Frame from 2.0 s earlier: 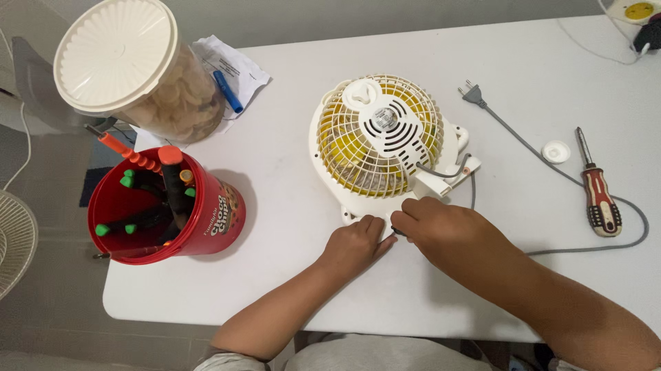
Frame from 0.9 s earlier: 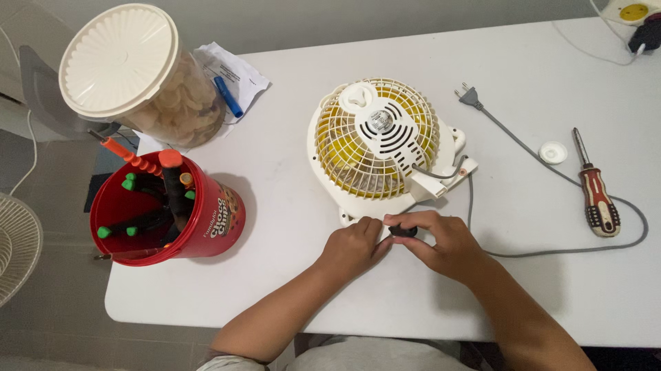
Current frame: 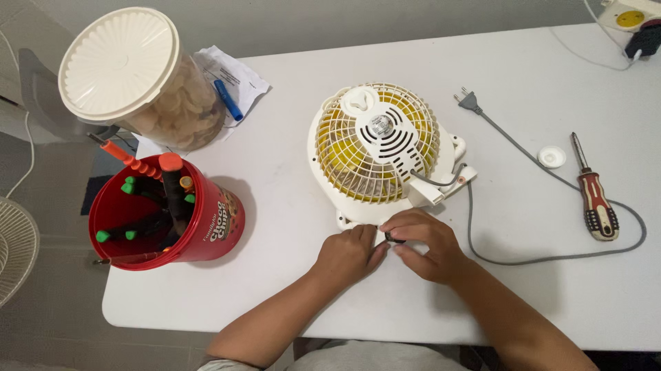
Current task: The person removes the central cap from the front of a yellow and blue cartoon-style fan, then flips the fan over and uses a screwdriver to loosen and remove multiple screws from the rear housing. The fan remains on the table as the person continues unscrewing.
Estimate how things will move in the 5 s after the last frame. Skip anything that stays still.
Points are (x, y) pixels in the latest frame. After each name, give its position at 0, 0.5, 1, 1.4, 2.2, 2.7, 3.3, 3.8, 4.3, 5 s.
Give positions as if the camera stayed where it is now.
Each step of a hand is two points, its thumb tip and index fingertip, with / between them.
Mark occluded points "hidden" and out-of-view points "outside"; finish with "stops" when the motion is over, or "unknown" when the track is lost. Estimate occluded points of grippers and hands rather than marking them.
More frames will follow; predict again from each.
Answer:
right hand: (393, 248)/(397, 234) (393, 242)/(393, 227) (385, 243)/(403, 222) (380, 251)/(394, 232) (377, 247)/(388, 229) (386, 243)/(388, 225) (391, 240)/(391, 223) (389, 241)/(392, 222) (389, 240)/(394, 217) (394, 241)/(391, 225)

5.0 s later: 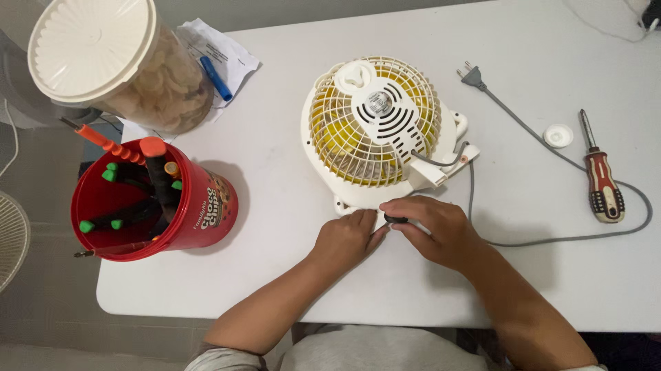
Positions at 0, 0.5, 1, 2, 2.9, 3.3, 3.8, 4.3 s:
right hand: (395, 226)/(392, 209) (389, 236)/(421, 219) (398, 229)/(377, 222) (403, 232)/(382, 219) (401, 234)/(389, 225) (375, 244)/(402, 201) (409, 229)/(389, 215) (390, 234)/(409, 204)

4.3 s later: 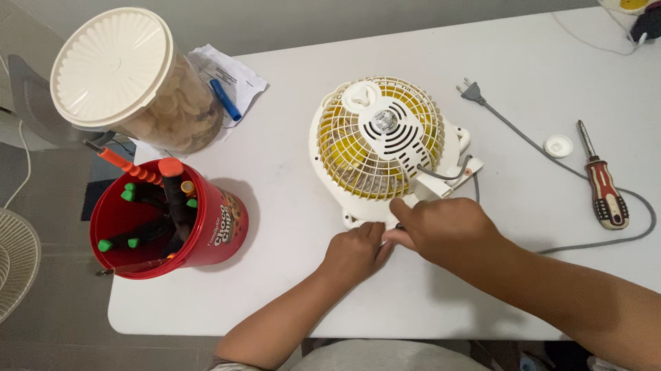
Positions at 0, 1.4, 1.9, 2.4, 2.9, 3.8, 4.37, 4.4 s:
right hand: (401, 246)/(419, 216) (409, 245)/(393, 231) (392, 242)/(397, 220) (396, 240)/(399, 215) (400, 248)/(400, 227) (389, 249)/(394, 227) (401, 248)/(400, 227) (404, 247)/(401, 228)

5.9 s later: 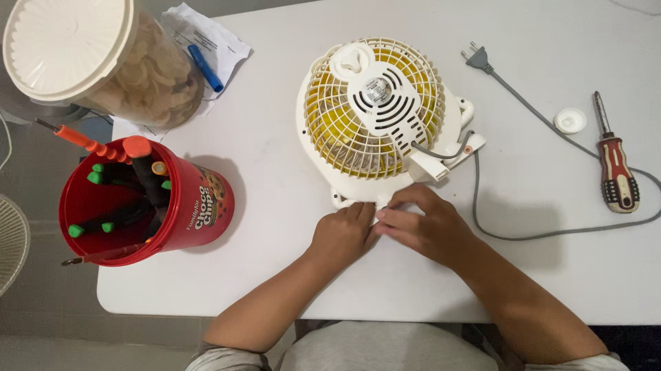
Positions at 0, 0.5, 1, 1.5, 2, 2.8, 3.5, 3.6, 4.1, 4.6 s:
white fan with yellow blades: (375, 114) (374, 115) (374, 114) (374, 115) (373, 115) (373, 115) (373, 115) (374, 112) (369, 117) (371, 130)
black-handled screwdriver: hidden (389, 215) hidden hidden hidden (390, 213) (443, 181) (453, 176) (493, 134) (486, 131)
left hand: (379, 229)/(368, 212) (382, 223)/(368, 214) (379, 226)/(369, 210) (381, 224)/(369, 209) (380, 223)/(368, 215) (381, 225)/(368, 208) (365, 216)/(361, 200) (330, 181)/(318, 159) (317, 105)/(293, 57) (335, 165)/(292, 129)
right hand: (378, 231)/(380, 214) (387, 222)/(389, 207) (381, 234)/(386, 215) (378, 226)/(380, 204) (393, 226)/(381, 212) (392, 221)/(390, 203) (429, 197)/(477, 163) (440, 192)/(488, 160) (495, 137)/(482, 116) (488, 114)/(486, 93)

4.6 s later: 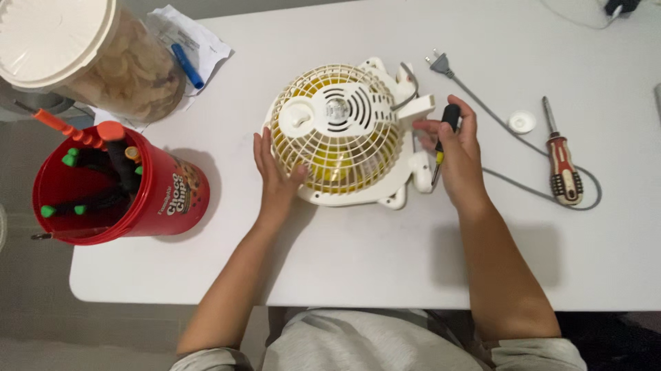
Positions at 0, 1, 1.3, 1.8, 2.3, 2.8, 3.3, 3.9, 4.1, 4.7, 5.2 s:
white fan with yellow blades: (339, 132) (337, 124) (333, 119) (333, 119) (333, 117) (333, 123) stops
black-handled screwdriver: (445, 136) (414, 174) (400, 188) (388, 190) (386, 189) (388, 191) (371, 196) (366, 194) (364, 193) (389, 198) (379, 196)
left hand: (305, 164)/(264, 129) (348, 187)/(376, 185) (339, 185)/(368, 184) (337, 188)/(366, 184) (349, 192)/(368, 186) (367, 199)/(363, 183) (370, 200)/(363, 181) (370, 196)/(364, 181) (368, 198)/(364, 181) (370, 200)/(364, 181) (372, 203)/(366, 183)
right hand: (446, 121)/(446, 101) (398, 179)/(425, 153) (387, 197)/(399, 176) (376, 199)/(390, 175) (376, 196)/(390, 175) (378, 184)/(410, 197) (364, 212)/(384, 190) (375, 207)/(366, 203) (363, 216)/(350, 173) (370, 206)/(408, 176) (380, 211)/(384, 192)

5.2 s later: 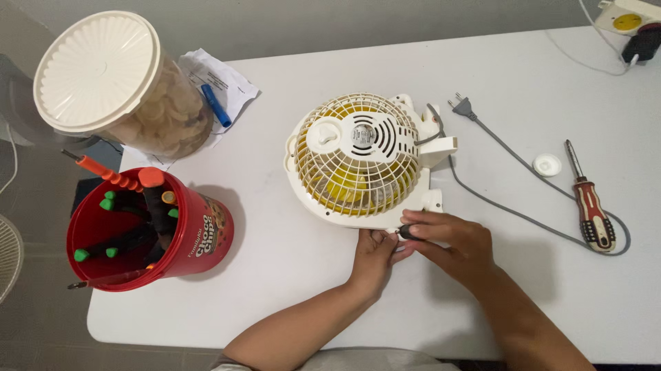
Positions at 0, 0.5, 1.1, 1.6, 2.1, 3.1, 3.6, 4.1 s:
black-handled screwdriver: (408, 232) (413, 231) (413, 226) (416, 227) (418, 221) (416, 221) (420, 220) (421, 222)
right hand: (408, 246)/(414, 228) (405, 243)/(425, 217) (406, 238)/(421, 211) (405, 237)/(424, 217) (409, 232)/(423, 205) (412, 231)/(421, 209) (418, 230)/(423, 205) (421, 228)/(424, 206)

